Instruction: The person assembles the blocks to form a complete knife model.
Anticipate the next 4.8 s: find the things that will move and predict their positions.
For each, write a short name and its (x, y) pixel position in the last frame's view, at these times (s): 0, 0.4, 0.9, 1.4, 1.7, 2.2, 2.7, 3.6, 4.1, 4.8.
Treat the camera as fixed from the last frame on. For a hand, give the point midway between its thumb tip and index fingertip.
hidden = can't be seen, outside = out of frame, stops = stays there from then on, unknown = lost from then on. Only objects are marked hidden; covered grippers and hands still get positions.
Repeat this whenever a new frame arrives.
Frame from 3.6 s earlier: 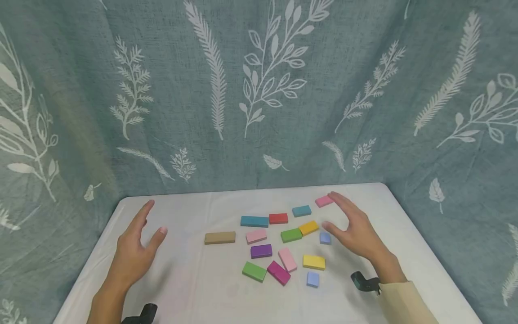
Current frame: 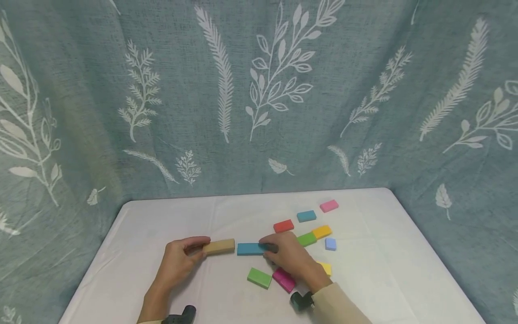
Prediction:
purple block: (269, 253) (269, 253) (269, 253) (269, 253) (269, 253) (269, 253) (269, 253) (269, 253) (280, 254) (279, 250)
right hand: (251, 246) (252, 245) (250, 245) (250, 245) (250, 245) (250, 245) (250, 245) (275, 245) stops

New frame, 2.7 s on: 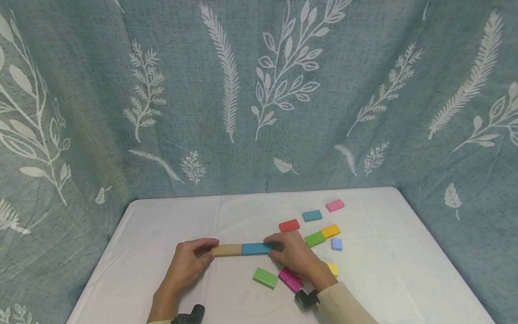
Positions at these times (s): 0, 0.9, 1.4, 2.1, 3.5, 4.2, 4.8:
right hand: (255, 245) (281, 245) (283, 250) (281, 246) (276, 243) (276, 243) (290, 226)

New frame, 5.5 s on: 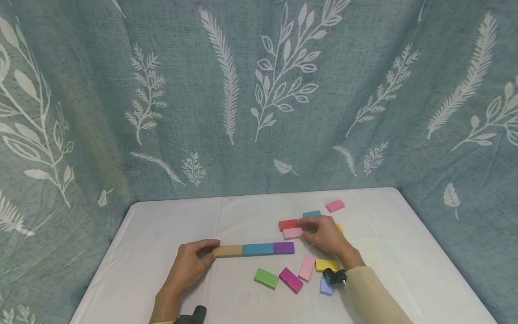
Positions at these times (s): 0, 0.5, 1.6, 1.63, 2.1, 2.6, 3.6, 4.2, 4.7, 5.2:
light pink block: (293, 233) (293, 233) (315, 243) (315, 243) (313, 249) (308, 245) stops
right hand: (287, 228) (286, 228) (311, 239) (311, 239) (307, 243) (302, 241) (298, 243) (298, 243) (299, 241) (321, 222)

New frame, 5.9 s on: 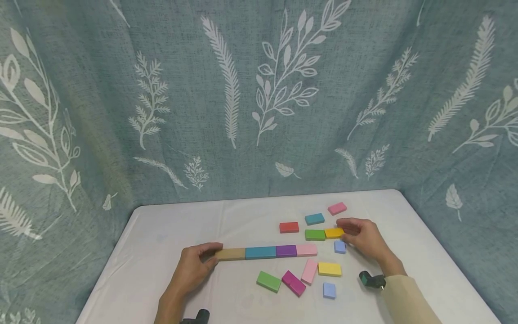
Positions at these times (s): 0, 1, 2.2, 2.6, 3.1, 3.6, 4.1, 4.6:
orange-yellow block: (334, 233) (329, 235) (329, 248) stops
right hand: (326, 227) (323, 231) (320, 244) (316, 245) (316, 244) (302, 252) (300, 263) (301, 262)

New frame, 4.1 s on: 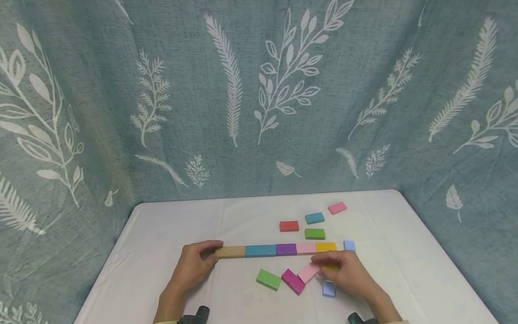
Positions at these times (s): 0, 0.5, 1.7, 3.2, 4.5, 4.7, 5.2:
light pink block: (308, 272) (310, 272) (293, 264) (290, 259) stops
right hand: (301, 262) (301, 261) (288, 259) (279, 257) (286, 284) (282, 284) (286, 280)

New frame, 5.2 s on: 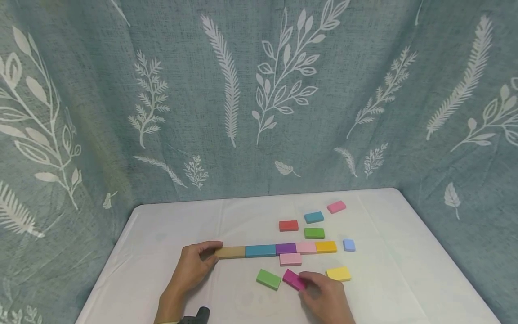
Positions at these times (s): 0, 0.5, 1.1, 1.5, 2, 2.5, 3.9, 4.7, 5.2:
magenta block: (295, 280) (303, 266) (281, 253) (270, 259) stops
right hand: (285, 280) (297, 262) (276, 247) (264, 253) (263, 255) (260, 259) (261, 278) (264, 275) (260, 273)

